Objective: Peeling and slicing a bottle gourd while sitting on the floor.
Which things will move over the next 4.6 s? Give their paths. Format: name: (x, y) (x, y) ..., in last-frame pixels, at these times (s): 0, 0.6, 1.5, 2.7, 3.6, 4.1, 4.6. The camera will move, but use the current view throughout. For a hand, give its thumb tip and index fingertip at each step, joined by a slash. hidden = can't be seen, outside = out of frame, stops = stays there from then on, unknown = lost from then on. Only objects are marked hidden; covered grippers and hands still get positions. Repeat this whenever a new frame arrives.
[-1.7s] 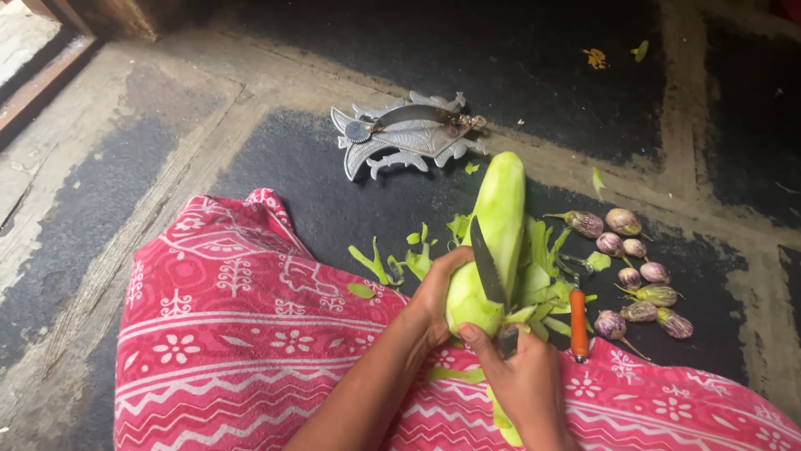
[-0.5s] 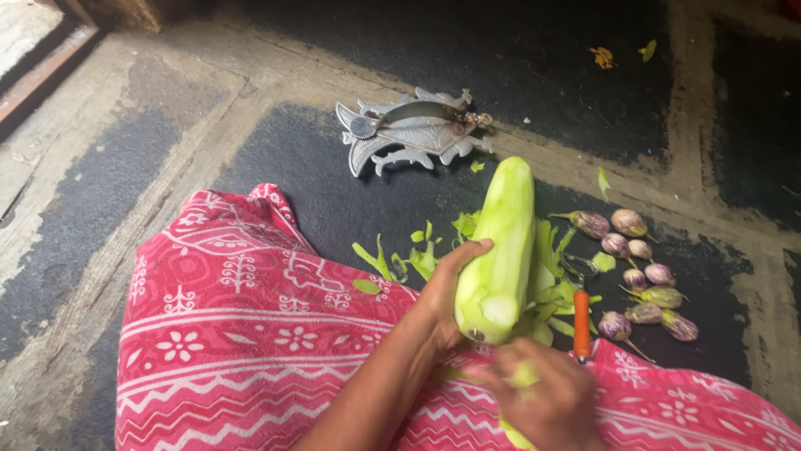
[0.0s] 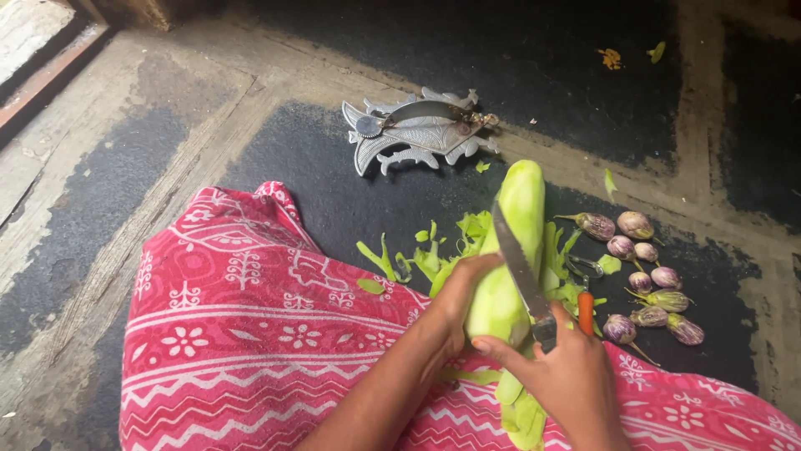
peeled bottle gourd: (511, 251) (503, 243) (493, 265) (510, 272) (440, 228) (446, 229) (439, 229)
black-handled knife: (526, 282) (509, 291) (517, 301) (511, 325) (551, 243) (564, 262) (577, 284)
left hand: (499, 253)/(517, 265) (502, 260)/(487, 253) (494, 240)/(518, 259) (510, 236)/(541, 258) (403, 188)/(462, 197) (414, 189)/(471, 204) (401, 196)/(465, 202)
right hand: (472, 345)/(533, 312) (474, 338)/(517, 321) (505, 362)/(516, 327) (538, 357)/(568, 361) (538, 292)/(567, 302) unknown

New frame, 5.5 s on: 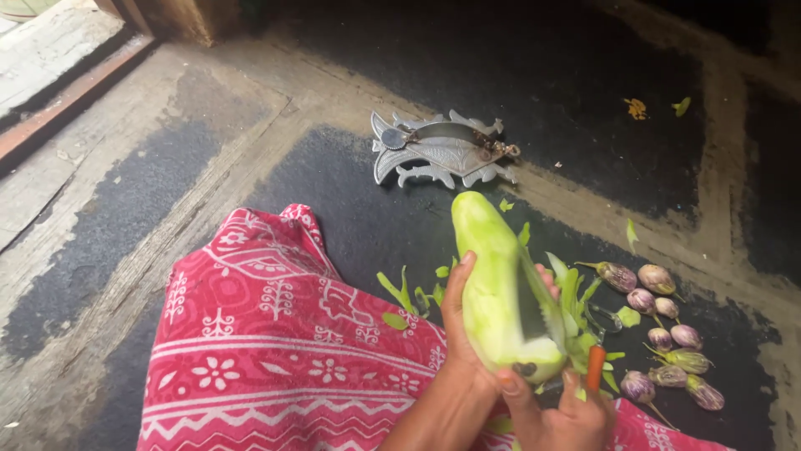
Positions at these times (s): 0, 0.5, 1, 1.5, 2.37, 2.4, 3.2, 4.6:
peeled bottle gourd: (498, 286) (523, 292) (521, 290) (484, 294) (460, 188) (457, 188) (518, 189) (447, 186)
black-handled knife: (534, 313) (568, 326) (585, 325) (569, 320) (549, 313) (549, 314) hidden (622, 163)
left hand: (464, 255)/(525, 260) (493, 267)/(551, 271) (534, 288)/(496, 274) (475, 265)/(505, 284) (449, 183)/(484, 200) (447, 182)/(483, 200) (455, 265)/(461, 175) (439, 217)/(439, 195)
right hand: (510, 375)/(551, 340) (553, 398)/(553, 378) (605, 392)/(553, 420) (601, 355)/(604, 335) (560, 367)/(578, 345) (560, 366)/(577, 345) (472, 224)/(468, 215) (548, 286)/(543, 280)

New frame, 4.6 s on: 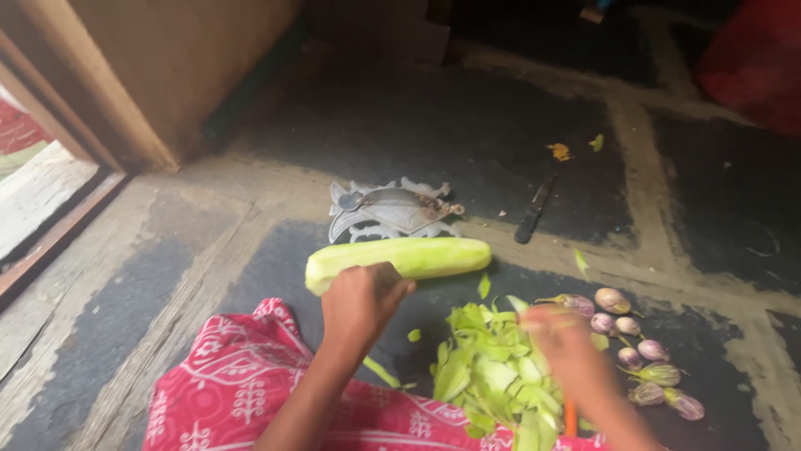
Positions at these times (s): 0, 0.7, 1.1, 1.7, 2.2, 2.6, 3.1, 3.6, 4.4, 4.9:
orange-handled peeler: (571, 411) (571, 411) (571, 411) (571, 411) (676, 408) (724, 405) stops
pile of green gourd peels: (494, 370) (494, 370) (494, 370) (494, 370) (494, 370) (494, 370) (509, 362) (520, 359) (520, 359) (512, 353)
bunch of small purple eggplants: (632, 351) (688, 376) (700, 375) (732, 350) stops
round pale striped eggplant: (612, 301) (612, 301) (612, 301) (761, 298) (799, 285) stops
left hand: (401, 292)/(397, 271) (422, 302)/(425, 275) (421, 301)/(426, 280) (393, 321)/(404, 297) (392, 319)/(392, 304) (402, 380)/(394, 362) (429, 387)/(409, 380) outside/(432, 423) (456, 445)/(420, 421) (432, 345)/(403, 330)
right hand: (529, 330)/(524, 324) (666, 337)/(667, 314) (617, 436)/(613, 408) (639, 365)/(647, 360) (659, 376)/(680, 357) (579, 414)/(585, 374) (535, 390)/(531, 359) unknown

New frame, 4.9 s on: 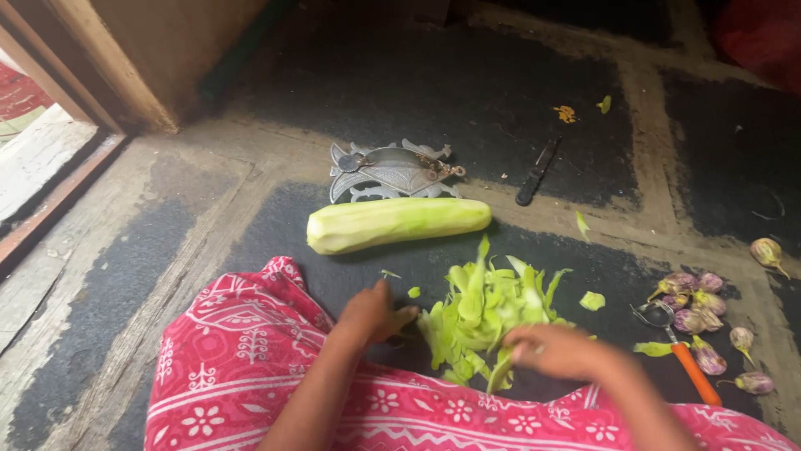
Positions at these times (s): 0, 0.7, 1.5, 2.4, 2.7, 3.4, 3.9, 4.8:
pile of green gourd peels: (488, 319) (509, 310) (565, 291) (578, 283) (573, 277) (573, 277) (573, 277) (590, 211)
left hand: (412, 313)/(385, 299) (380, 279)/(377, 261) (420, 361)/(411, 349) (414, 311)/(405, 307) (416, 304)/(407, 301) (413, 273)/(415, 262) (422, 349)/(432, 327) (450, 310)/(431, 307)
right hand: (514, 357)/(504, 344) (411, 324)/(409, 305) unknown

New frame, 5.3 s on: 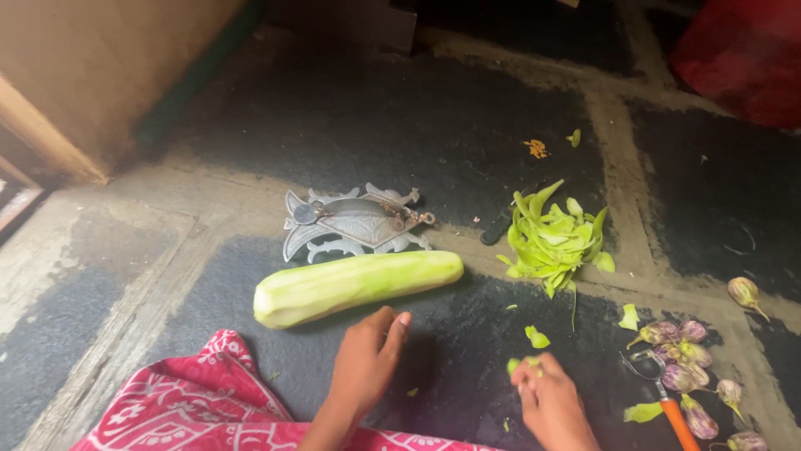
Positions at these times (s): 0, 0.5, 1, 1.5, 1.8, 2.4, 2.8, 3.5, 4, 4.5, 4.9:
left hand: (404, 317)/(399, 326) (405, 321)/(397, 328) (395, 300)/(398, 322) (320, 278)/(393, 278) (312, 288)/(402, 278) (315, 299)/(363, 298) (329, 303)/(361, 308) (398, 373)/(386, 352) (348, 327)/(340, 313) (345, 320)/(338, 309) (348, 318)/(342, 308)
right hand: (527, 384)/(519, 376) (586, 281)/(574, 271) (605, 264)/(605, 257) (563, 285)/(563, 279) (414, 381)/(413, 351) (418, 410)/(422, 405) (534, 406)/(532, 405) outside/(500, 433) (512, 430)/(510, 419) (556, 366)/(549, 347) (571, 332)/(560, 314)

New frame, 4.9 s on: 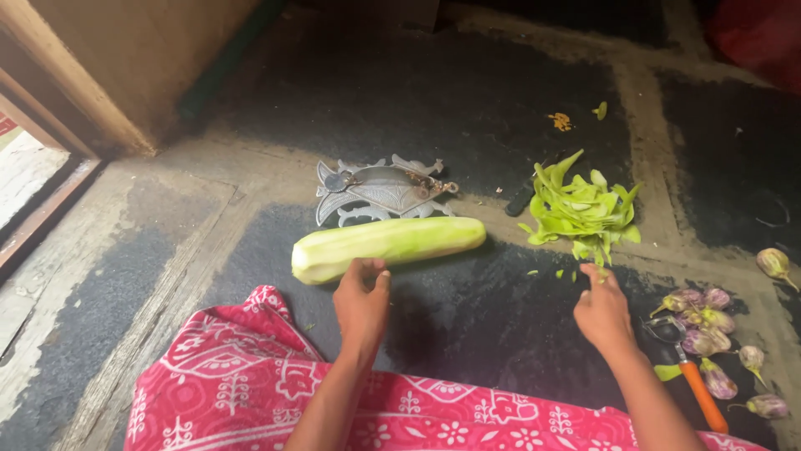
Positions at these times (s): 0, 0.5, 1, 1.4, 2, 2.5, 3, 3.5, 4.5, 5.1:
peeled bottle gourd: (387, 244) (387, 244) (387, 244) (387, 244) (396, 253) (396, 251) (394, 250) (454, 266) (620, 277) (602, 287)
fish-shaped metal cutter with folding blade: (383, 190) (383, 190) (383, 190) (383, 190) (383, 190) (383, 190) (383, 190) (383, 190) (433, 275) (449, 333)
left hand: (382, 275)/(375, 267) (337, 262)/(352, 260) (354, 260)/(369, 259) (492, 322)/(499, 293) (337, 255)/(328, 233) (393, 269)/(375, 221) (367, 250)/(359, 224) (324, 224)/(320, 216) (415, 247)/(412, 239) (439, 226)/(436, 245)
right hand: (586, 297)/(576, 281) (520, 279)/(510, 264) (493, 285)/(501, 248) (481, 337)/(483, 297) (451, 279)/(456, 221) (443, 298)/(444, 291) (436, 269)/(446, 215) (478, 315)/(494, 281) (600, 318)/(623, 293) (596, 322)/(591, 301)

